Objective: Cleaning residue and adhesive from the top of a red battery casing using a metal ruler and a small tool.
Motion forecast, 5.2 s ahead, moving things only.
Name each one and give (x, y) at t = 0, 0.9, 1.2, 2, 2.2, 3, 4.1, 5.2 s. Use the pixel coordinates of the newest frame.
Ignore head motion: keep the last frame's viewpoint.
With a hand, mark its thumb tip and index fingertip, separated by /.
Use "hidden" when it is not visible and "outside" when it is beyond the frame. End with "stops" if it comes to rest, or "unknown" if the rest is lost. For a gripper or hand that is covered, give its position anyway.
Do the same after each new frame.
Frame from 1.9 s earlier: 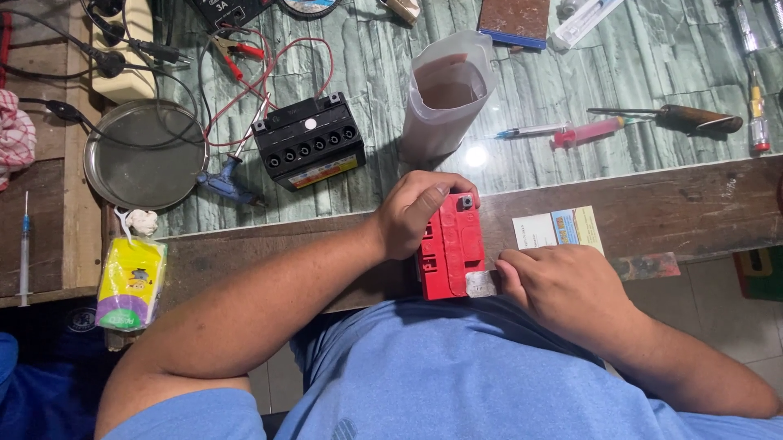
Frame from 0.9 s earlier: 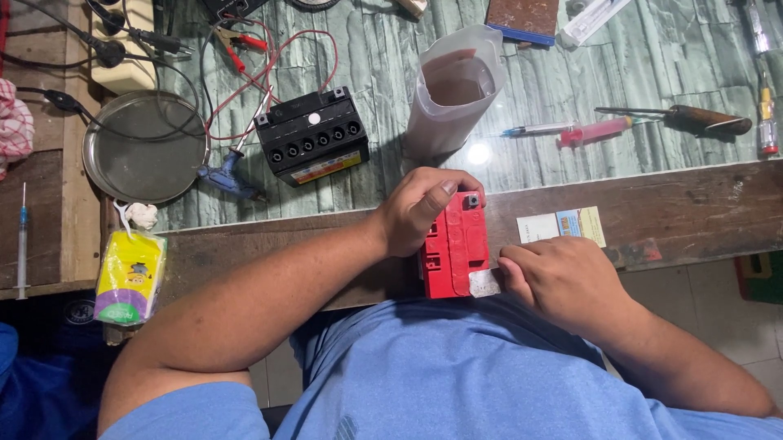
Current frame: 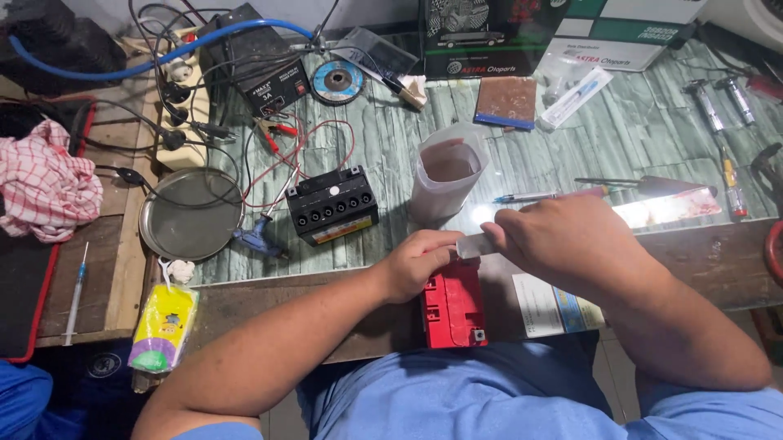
stained metal ruler: (587, 224) (567, 191) (579, 193) (575, 199) (575, 199) (578, 207) (568, 205) (563, 212)
left hand: (459, 250)/(455, 268) (444, 227)/(470, 254) (438, 225)/(472, 248) (430, 224)/(462, 238) (431, 224)/(460, 238) (434, 221)/(464, 232) (451, 244)/(465, 238) (463, 250)/(475, 241)
right hand: (491, 231)/(528, 243) (483, 210)/(522, 229) (486, 216)/(523, 228) (485, 216)/(518, 234) (484, 216)/(516, 235) (484, 228)/(514, 240) (476, 233)/(508, 239) (483, 250)/(488, 238)

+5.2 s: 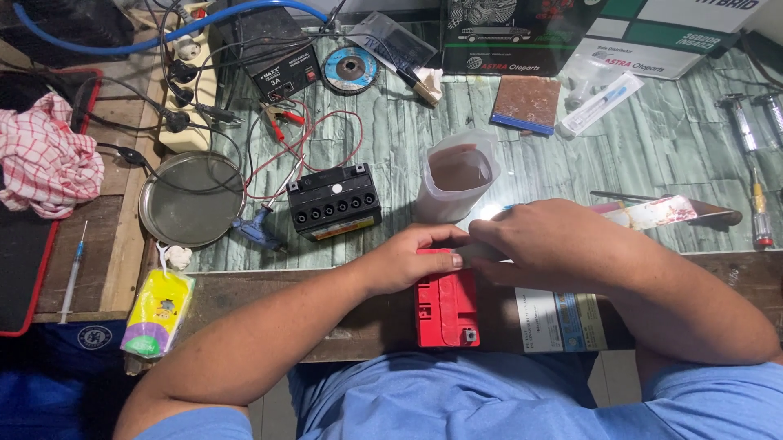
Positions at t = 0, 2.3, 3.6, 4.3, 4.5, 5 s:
stained metal ruler: (575, 231) (551, 240) (581, 230) (583, 233) (586, 229) (561, 245)
left hand: (465, 261)/(479, 252) (465, 258)/(477, 249) (453, 225)/(477, 249) (440, 225)/(470, 237) stops
right hand: (486, 263)/(493, 251) (552, 78)/(589, 76) (480, 240)/(501, 245) (489, 235)/(509, 249) (486, 236)/(507, 251) (477, 231)/(501, 261)

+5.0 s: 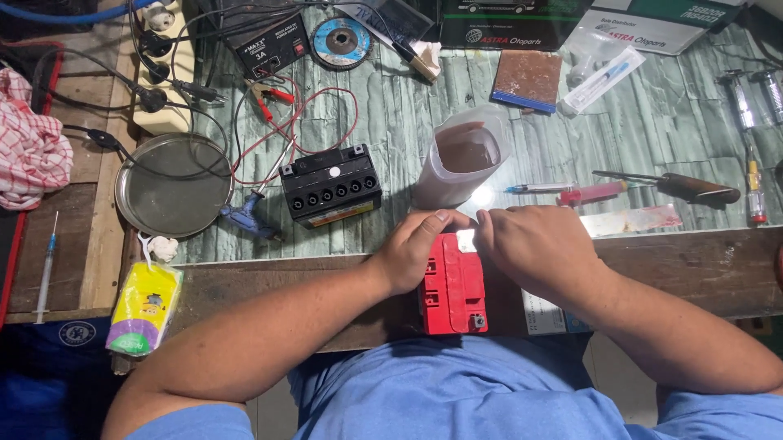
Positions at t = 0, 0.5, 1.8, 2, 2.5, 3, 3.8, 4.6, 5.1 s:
stained metal ruler: (570, 229) (567, 232) (587, 264) (595, 269) (575, 269) (591, 284) (558, 291) (590, 299) (559, 290)
left hand: (441, 208)/(472, 223) (446, 209)/(475, 222) (455, 235)/(487, 239) (450, 240)/(486, 239) (450, 239)/(493, 235) (458, 257)/(492, 242) (457, 258)/(501, 234) (453, 280)/(499, 211) (452, 289)/(486, 199)
right hand: (483, 215)/(507, 246) (486, 213)/(509, 246) (494, 247)/(515, 272) (495, 258)/(518, 282) (490, 255)/(509, 278) (494, 269)/(514, 293) (490, 270)/(502, 295) (494, 281)/(514, 305) (486, 279)/(504, 305)

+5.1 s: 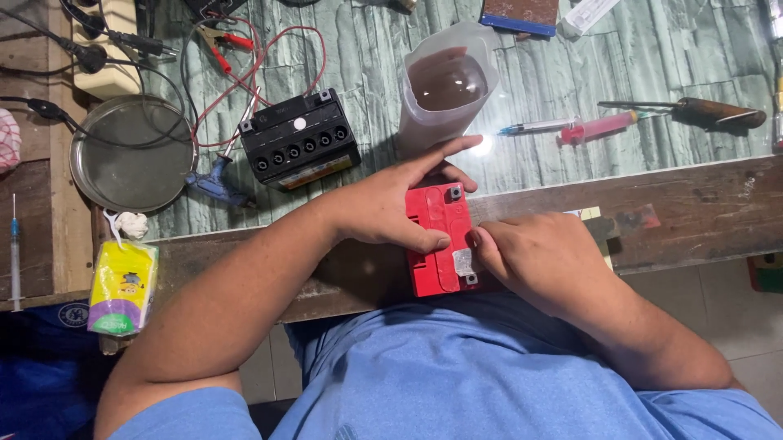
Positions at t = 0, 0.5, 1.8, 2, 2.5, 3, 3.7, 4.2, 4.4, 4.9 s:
red battery: (442, 241) (441, 243) (440, 242) (440, 242) (440, 241) (430, 248) (453, 259) (440, 255) (443, 245) (468, 247)
stained metal ruler: (557, 240) (588, 250) (599, 242) (569, 252) (554, 250) (581, 245) (552, 262) (575, 228) (565, 211) (627, 210)
left hand: (439, 247)/(474, 144) (444, 249)/(472, 196) (455, 196)/(476, 194) (455, 192)/(473, 192) (454, 193)/(473, 193) (405, 281)/(449, 209) (471, 308)/(452, 212) (411, 306)/(477, 182) (427, 303)/(470, 170) (472, 303)/(480, 185)
right hand: (477, 234)/(498, 260) (485, 251)/(506, 268) (482, 247)/(511, 265) (480, 246)/(499, 266) (479, 246)/(495, 263) (488, 263)/(524, 263) (480, 303)/(527, 275) (500, 260)/(536, 237) (485, 246)/(541, 219) (513, 211)/(554, 211)

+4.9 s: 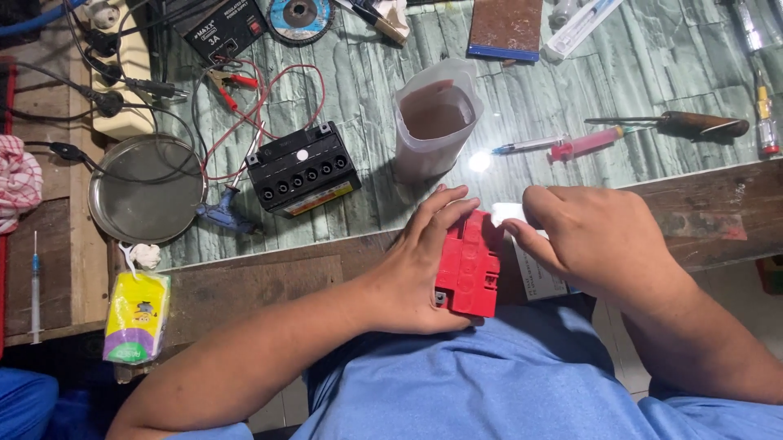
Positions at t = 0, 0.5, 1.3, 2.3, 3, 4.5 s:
stained metal ruler: (618, 221) (628, 223) (638, 231) (591, 233) (647, 256) (596, 177)
left hand: (473, 318)/(474, 204) (484, 317)/(470, 218) (491, 318)/(470, 217) (492, 318)/(471, 216) (491, 316)/(471, 217) (489, 240)/(498, 209)
right hand: (508, 226)/(549, 224) (511, 216)/(545, 227) (503, 241)/(545, 245) (575, 222)/(551, 266) (535, 244)/(560, 275) (538, 189)/(558, 207)

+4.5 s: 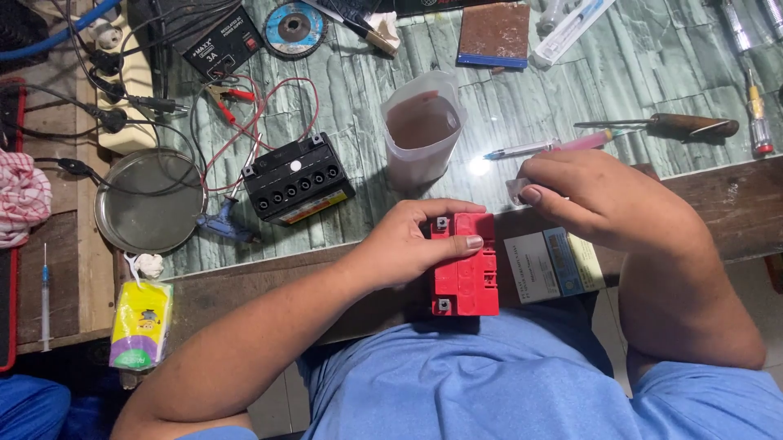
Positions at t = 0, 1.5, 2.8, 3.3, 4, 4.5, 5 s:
stained metal ruler: (582, 182) (561, 197) stops
left hand: (478, 245)/(487, 214) (452, 203)/(483, 213) stops
right hand: (525, 194)/(547, 211) (487, 305)/(471, 251) (484, 304)/(476, 257) (472, 283)/(469, 255) (478, 280)/(475, 261) (476, 280)/(474, 258) (503, 258)/(491, 238)

